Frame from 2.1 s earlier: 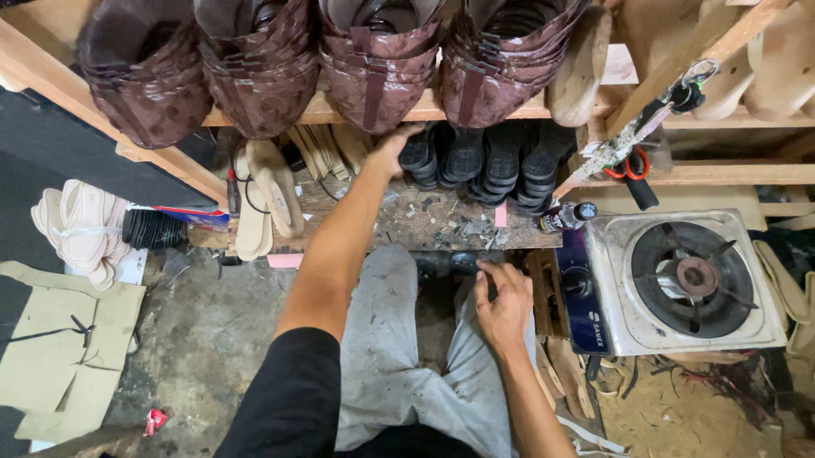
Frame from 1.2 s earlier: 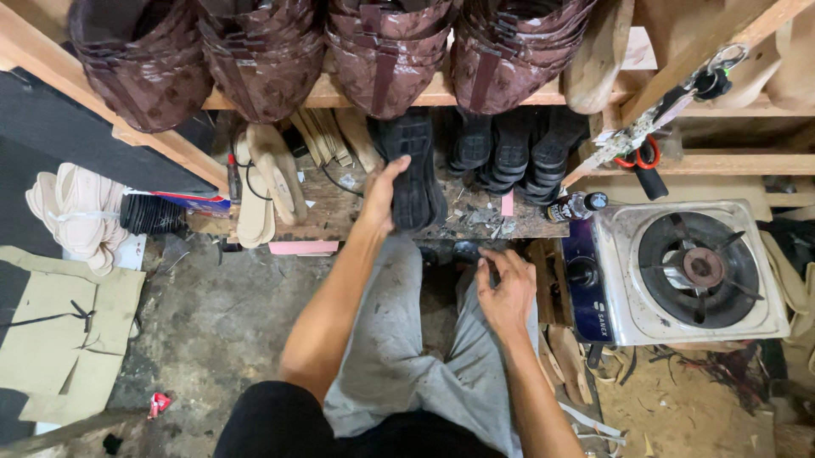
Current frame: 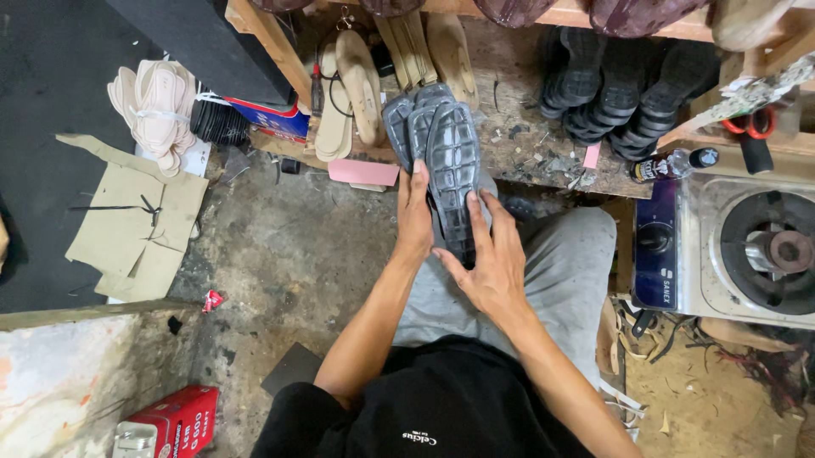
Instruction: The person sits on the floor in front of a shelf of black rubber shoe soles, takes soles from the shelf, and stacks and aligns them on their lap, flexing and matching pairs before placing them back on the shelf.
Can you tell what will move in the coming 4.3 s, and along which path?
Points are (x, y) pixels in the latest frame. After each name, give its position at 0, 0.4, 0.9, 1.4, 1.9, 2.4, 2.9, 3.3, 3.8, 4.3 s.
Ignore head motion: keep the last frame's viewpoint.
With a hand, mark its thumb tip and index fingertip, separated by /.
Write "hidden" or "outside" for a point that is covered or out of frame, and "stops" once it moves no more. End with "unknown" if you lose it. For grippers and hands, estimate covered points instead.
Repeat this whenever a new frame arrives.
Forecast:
stack of black rubber soles: (446, 172) (449, 167) (443, 172) (449, 163) (430, 227) (443, 216) (418, 227) (413, 235) (419, 250) (430, 242)
left hand: (419, 169)/(424, 153) (435, 170)/(432, 151) (412, 166)/(419, 153) (436, 176)/(426, 150) (412, 205)/(445, 203) (451, 240)/(438, 206) (418, 233)/(411, 209) (414, 249)/(400, 224) (420, 256)/(413, 233) (431, 256)/(423, 227)
right hand: (440, 252)/(477, 192) (448, 247)/(482, 194) (492, 231)/(505, 186) (448, 241)/(474, 186) (540, 251)/(545, 197) (455, 294)/(470, 252) (523, 287)/(521, 253) (436, 307)/(447, 266) (520, 276)/(519, 249) (453, 316)/(466, 271)

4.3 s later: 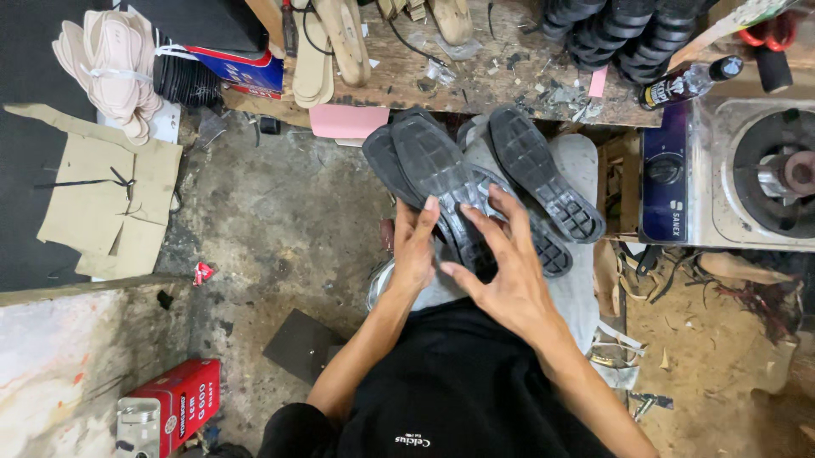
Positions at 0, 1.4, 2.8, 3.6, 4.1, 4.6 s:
stack of black rubber soles: (429, 187) (423, 190) (426, 184) (448, 186) (441, 186) (421, 175)
left hand: (430, 203)/(419, 174) (410, 193)/(424, 165) (435, 207)/(423, 171) (431, 202)/(433, 173) (440, 202)/(440, 169) (404, 189)/(403, 165)
right hand: (459, 262)/(470, 213) (554, 224)/(567, 185) (455, 263)/(469, 214) (485, 250)/(493, 210) (507, 234)/(518, 193) (573, 205)/(590, 173)

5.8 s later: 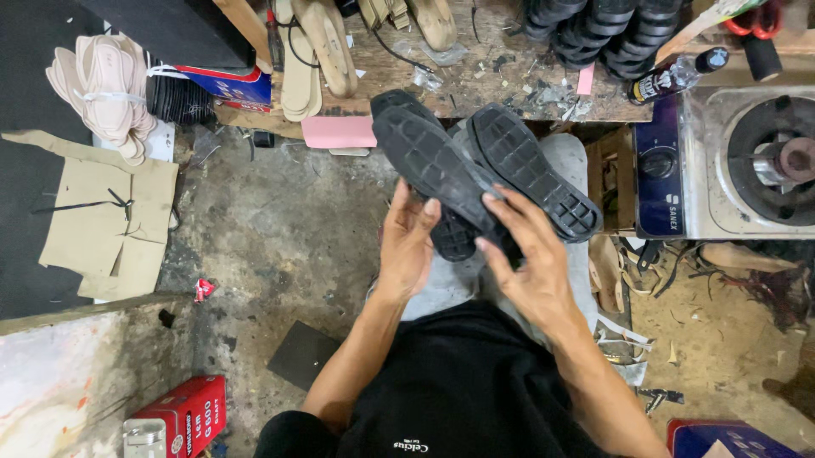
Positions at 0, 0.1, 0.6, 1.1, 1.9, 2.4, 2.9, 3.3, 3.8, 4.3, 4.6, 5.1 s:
stack of black rubber soles: (437, 176) (430, 188) (429, 186) (476, 204) (486, 208) (482, 213) (491, 233) (555, 252) (520, 263) (516, 253) (509, 247) (511, 247)
left hand: (434, 203)/(421, 166) (414, 198)/(425, 175) (419, 198)/(417, 172) (467, 217)/(447, 192) (479, 232)/(467, 199) (486, 267)/(495, 258) (500, 248)/(495, 232) (505, 287)/(515, 252) (474, 277)/(473, 193) (468, 267)/(474, 200) (460, 261)/(443, 228) (458, 263)/(442, 233)
right hand: (478, 244)/(487, 197) (512, 233)/(522, 189) (574, 208)/(596, 166) (489, 269)/(501, 213) (514, 257)/(515, 213) (511, 268)/(513, 225) (507, 292)/(530, 237) (601, 299)/(685, 237) (563, 301)/(575, 255) (545, 281)/(559, 254) (542, 274)/(562, 249) (540, 272)/(561, 246)

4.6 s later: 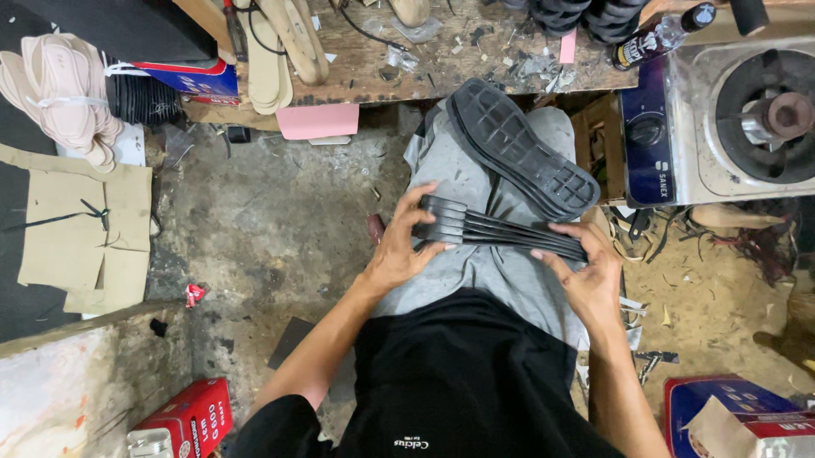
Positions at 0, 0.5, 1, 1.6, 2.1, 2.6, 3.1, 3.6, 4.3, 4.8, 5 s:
stack of black rubber soles: (500, 230) (502, 229) (525, 238) (557, 240) (515, 247) (517, 157) (513, 156) (512, 166) (499, 158) stops
left hand: (451, 248)/(431, 216) (450, 250)/(431, 221) (506, 269)/(462, 200) (575, 280)/(546, 187) (470, 230)/(448, 193) (484, 115)/(462, 78) (476, 164)/(466, 108) (472, 174)/(465, 138) (529, 170)/(547, 137) (516, 188)/(541, 142) (513, 185)/(540, 141)
right hand: (535, 255)/(554, 227) (533, 253)/(553, 225) (555, 244)/(571, 224) (574, 242)/(586, 226) (563, 238)/(597, 214) (553, 206)/(573, 168) (524, 196)/(579, 117) (530, 201)/(580, 141) (528, 202)/(591, 111) (564, 215)/(595, 189) (554, 214)/(586, 185)

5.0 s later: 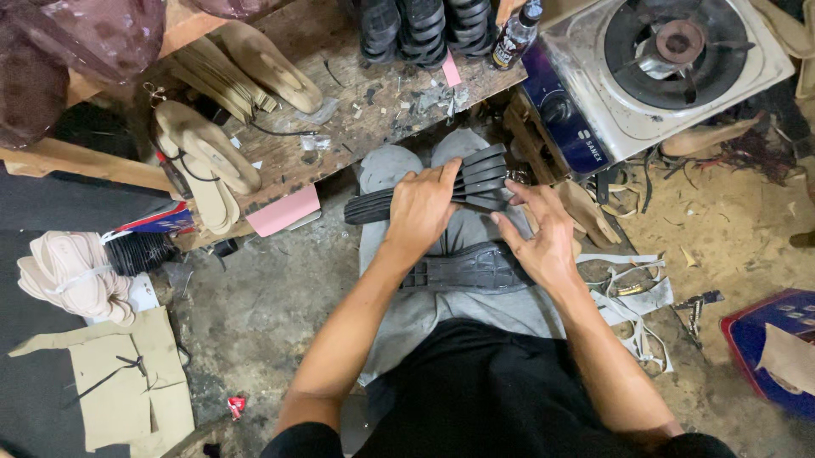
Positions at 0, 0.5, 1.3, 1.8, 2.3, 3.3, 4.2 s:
stack of black rubber soles: (430, 188) (429, 190) (425, 189) (433, 185) (471, 273) (459, 275) (327, 75)
left hand: (454, 205)/(456, 160) (457, 206)/(457, 161) (460, 208)/(461, 143) (398, 212)/(381, 176) (413, 268)/(400, 250) (458, 287)/(443, 269) (299, 47)/(325, 51)
right hand: (496, 219)/(511, 183) (492, 213)/(511, 166) (476, 215)/(491, 134) (473, 206)/(482, 147) (538, 265)/(539, 250) (515, 287)/(511, 254) (473, 234)/(468, 218)

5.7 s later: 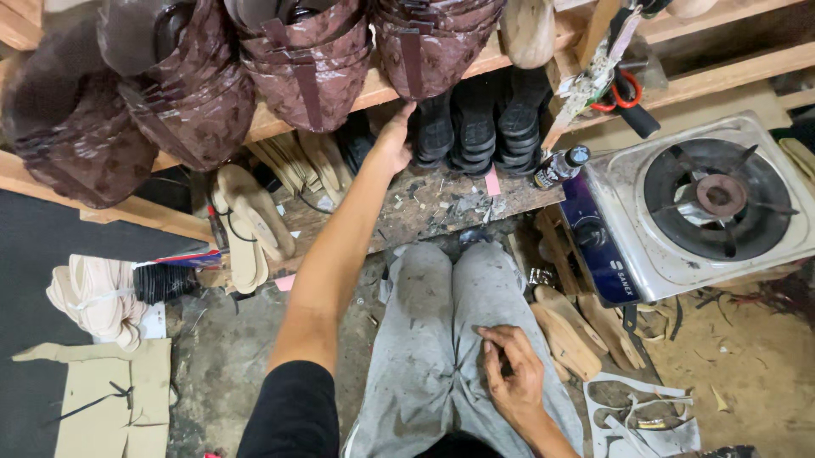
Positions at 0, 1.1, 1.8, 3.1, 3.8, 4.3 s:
stack of black rubber soles: (432, 130) (414, 191) (378, 334) (359, 347) (364, 342) (347, 351)
left hand: (419, 93)/(425, 99) (408, 170)/(427, 178) (400, 328)/(382, 308) (380, 359)/(356, 330) (382, 357)/(358, 332) (359, 353)/(346, 334)
right hand: (488, 343)/(483, 331) (487, 341)/(481, 331) (437, 409)/(440, 350) (423, 391)/(414, 349) (470, 356)/(462, 325) (451, 385)/(442, 346)

